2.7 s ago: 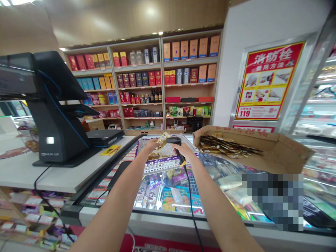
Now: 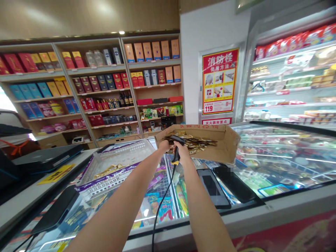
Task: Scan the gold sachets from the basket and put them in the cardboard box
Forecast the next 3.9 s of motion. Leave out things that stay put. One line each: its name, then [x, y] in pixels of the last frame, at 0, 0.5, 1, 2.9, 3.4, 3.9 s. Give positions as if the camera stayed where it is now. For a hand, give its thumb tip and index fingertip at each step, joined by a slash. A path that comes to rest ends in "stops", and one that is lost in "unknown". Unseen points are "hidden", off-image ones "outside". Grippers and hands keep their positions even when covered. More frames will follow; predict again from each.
black barcode scanner: [177, 143] [161, 145] [133, 152] [135, 152] [135, 152] [139, 149]
right hand: [174, 142]/[175, 145] [155, 146]/[158, 149] [127, 155]/[130, 157] [129, 155]/[132, 157] [129, 155]/[133, 158] [133, 151]/[137, 154]

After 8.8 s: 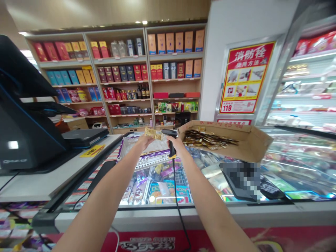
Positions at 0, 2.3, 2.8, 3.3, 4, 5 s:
black barcode scanner: [171, 137] [164, 140] [163, 140] [162, 141] [161, 142] [172, 137]
gold sachet: hidden [146, 151] [146, 144] [144, 139] [145, 137] [145, 135]
left hand: [153, 137]/[152, 132] [148, 154]/[146, 153] [142, 143]/[141, 142] [140, 139]/[140, 138] [140, 139]/[140, 137] [141, 136]/[141, 134]
right hand: [166, 136]/[168, 140] [159, 141]/[162, 142] [157, 142]/[161, 143] [158, 144]/[162, 144] [157, 146]/[162, 150] [166, 137]/[169, 139]

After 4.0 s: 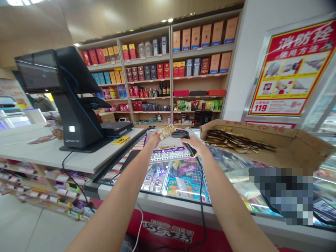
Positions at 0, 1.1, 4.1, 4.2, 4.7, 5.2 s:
black barcode scanner: [183, 137] [195, 133] [187, 136] stops
gold sachet: hidden hidden [173, 134] [172, 133] [171, 135] [181, 131]
left hand: [162, 133]/[162, 131] [164, 130]/[164, 128] [172, 138]/[170, 133] [171, 137]/[170, 133] [168, 136]/[167, 132] unknown
right hand: [179, 140]/[183, 145] [189, 133]/[191, 135] [183, 136]/[185, 139] stops

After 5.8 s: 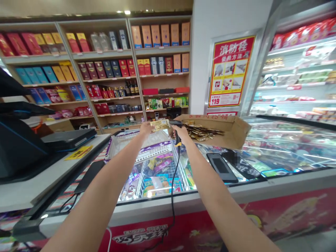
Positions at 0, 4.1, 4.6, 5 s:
black barcode scanner: [176, 127] hidden [155, 139] [155, 139]
left hand: [156, 126]/[155, 125] [141, 135]/[141, 133] stops

